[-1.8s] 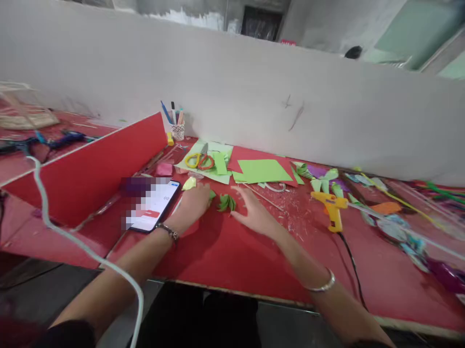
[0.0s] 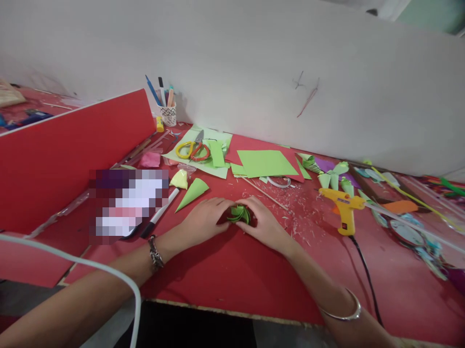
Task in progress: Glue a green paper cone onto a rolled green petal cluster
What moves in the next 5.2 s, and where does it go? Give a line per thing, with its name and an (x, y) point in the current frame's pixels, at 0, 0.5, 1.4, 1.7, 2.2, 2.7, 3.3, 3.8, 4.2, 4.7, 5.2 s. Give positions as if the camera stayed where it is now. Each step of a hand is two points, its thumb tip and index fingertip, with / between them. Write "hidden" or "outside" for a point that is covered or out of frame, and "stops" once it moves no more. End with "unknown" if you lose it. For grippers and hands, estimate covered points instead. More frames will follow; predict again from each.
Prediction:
left hand: (228, 222)/(235, 210) (230, 222)/(238, 206) (228, 218)/(238, 211) (232, 220)/(240, 210) (232, 220)/(242, 207) (233, 219)/(234, 211) (229, 221)/(233, 202) (229, 213)/(240, 197) (231, 211)/(237, 188) (228, 211)/(236, 206) (227, 208)/(234, 208)
right hand: (238, 222)/(235, 206) (238, 222)/(235, 204) (241, 219)/(237, 202) (241, 220)/(238, 202) (240, 220)/(238, 200) (239, 221)/(236, 207) (237, 224)/(235, 208) (248, 211)/(240, 204) (249, 214)/(241, 200) (250, 210)/(245, 210) (251, 211)/(251, 201)

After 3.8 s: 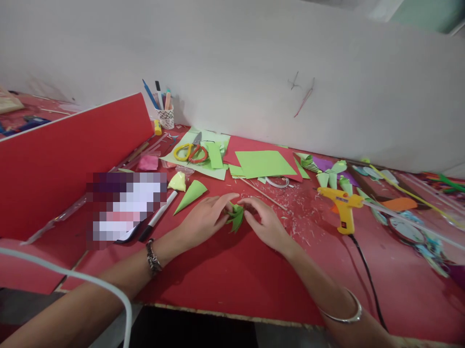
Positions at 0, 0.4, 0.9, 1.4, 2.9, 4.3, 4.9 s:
rolled green petal cluster: (236, 216) (237, 215) (238, 219) (239, 214) (235, 213) (240, 212) (247, 207)
green paper cone: (192, 194) (192, 194) (192, 194) (192, 194) (192, 194) (192, 194) (220, 201)
left hand: (227, 215)/(239, 199) (229, 213)/(235, 189) (226, 213)/(234, 207) (226, 210)/(232, 210) (226, 210)/(233, 205) (216, 196)/(212, 175) (223, 206)/(226, 182)
right hand: (246, 212)/(238, 205) (248, 216)/(239, 201) (249, 211)/(244, 212) (249, 212)/(249, 202) (245, 213)/(243, 213) (253, 209)/(251, 209) (257, 207)/(255, 197)

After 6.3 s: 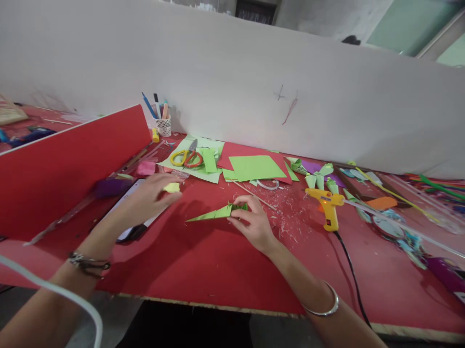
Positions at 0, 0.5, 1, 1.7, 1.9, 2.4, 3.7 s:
green paper cone: (211, 215) (217, 211) (212, 207) (182, 207) stops
green paper cone: hidden (228, 209) (227, 207) (221, 215) (221, 216) (229, 208) (222, 212)
left hand: (180, 193)/(181, 182) (229, 221)/(231, 210) (223, 225)/(224, 191) (228, 227)/(216, 228) (228, 227)/(215, 230) (226, 223)/(209, 230) (228, 224)/(219, 227)
right hand: (230, 217)/(230, 221) (231, 217)/(232, 220) (236, 211)/(235, 213) (229, 228)/(224, 221) (224, 230)/(222, 227) (236, 211)/(234, 218) (230, 220)/(226, 221)

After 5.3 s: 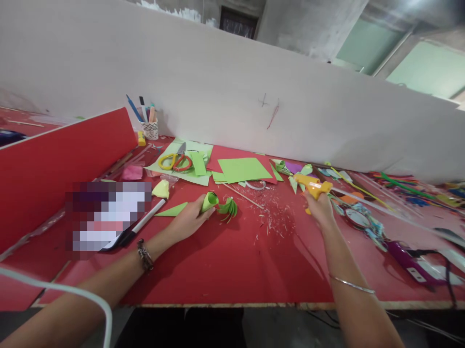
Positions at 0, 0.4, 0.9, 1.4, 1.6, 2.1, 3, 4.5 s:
yellow hot glue gun: (314, 186) (270, 180) (252, 195) stops
left hand: (215, 207)/(210, 211) (209, 203)/(205, 205) (212, 210)/(211, 210) (210, 212)/(209, 210) (210, 211)/(209, 210) (207, 211)/(208, 208) (201, 206)/(200, 203) (202, 205)/(204, 200)
right hand: (305, 191)/(303, 192) (255, 191)/(262, 191) (250, 206)/(251, 209) (252, 207)/(249, 200) (252, 206)/(250, 199) (252, 208)/(248, 197) (252, 211)/(247, 202) (247, 207)/(246, 201)

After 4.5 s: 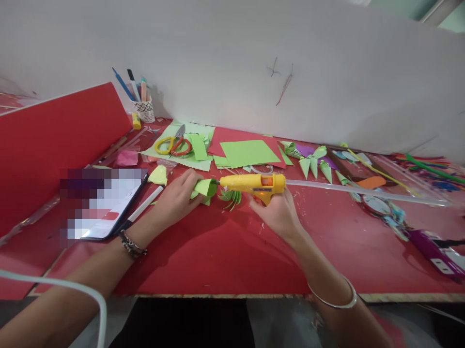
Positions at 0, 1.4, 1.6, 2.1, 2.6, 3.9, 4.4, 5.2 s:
green paper cone: (206, 188) (201, 187) (203, 188) (204, 192) (203, 188) (202, 193) (200, 195) (201, 198)
yellow hot glue gun: (256, 184) (250, 189) (253, 188) (253, 190) (253, 187) (252, 187) (248, 192) (247, 193)
left hand: (201, 192)/(202, 186) (196, 188)/(196, 183) (198, 190)/(200, 185) (197, 191)/(202, 188) (193, 188)/(201, 182) (206, 199)/(204, 200) (208, 204)/(201, 209) (209, 208)/(203, 211)
right hand: (251, 195)/(251, 187) (243, 201)/(245, 192) (245, 197)/(249, 186) (249, 198)/(253, 183) (253, 199)/(253, 187) (256, 200)/(252, 189) stops

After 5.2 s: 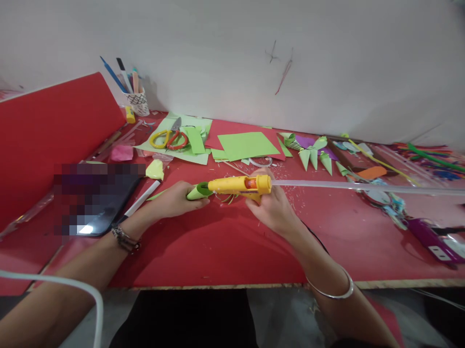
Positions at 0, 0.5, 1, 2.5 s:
green paper cone: (198, 191) (198, 193) (198, 193) (200, 175)
yellow hot glue gun: (244, 186) (243, 186) (243, 187) (307, 164)
left hand: (206, 202)/(201, 205) (207, 202)/(202, 205) (207, 202)/(205, 204) (204, 187)/(199, 183)
right hand: (252, 195)/(247, 187) (252, 195)/(245, 185) (246, 197)/(244, 183) (301, 172)/(312, 167)

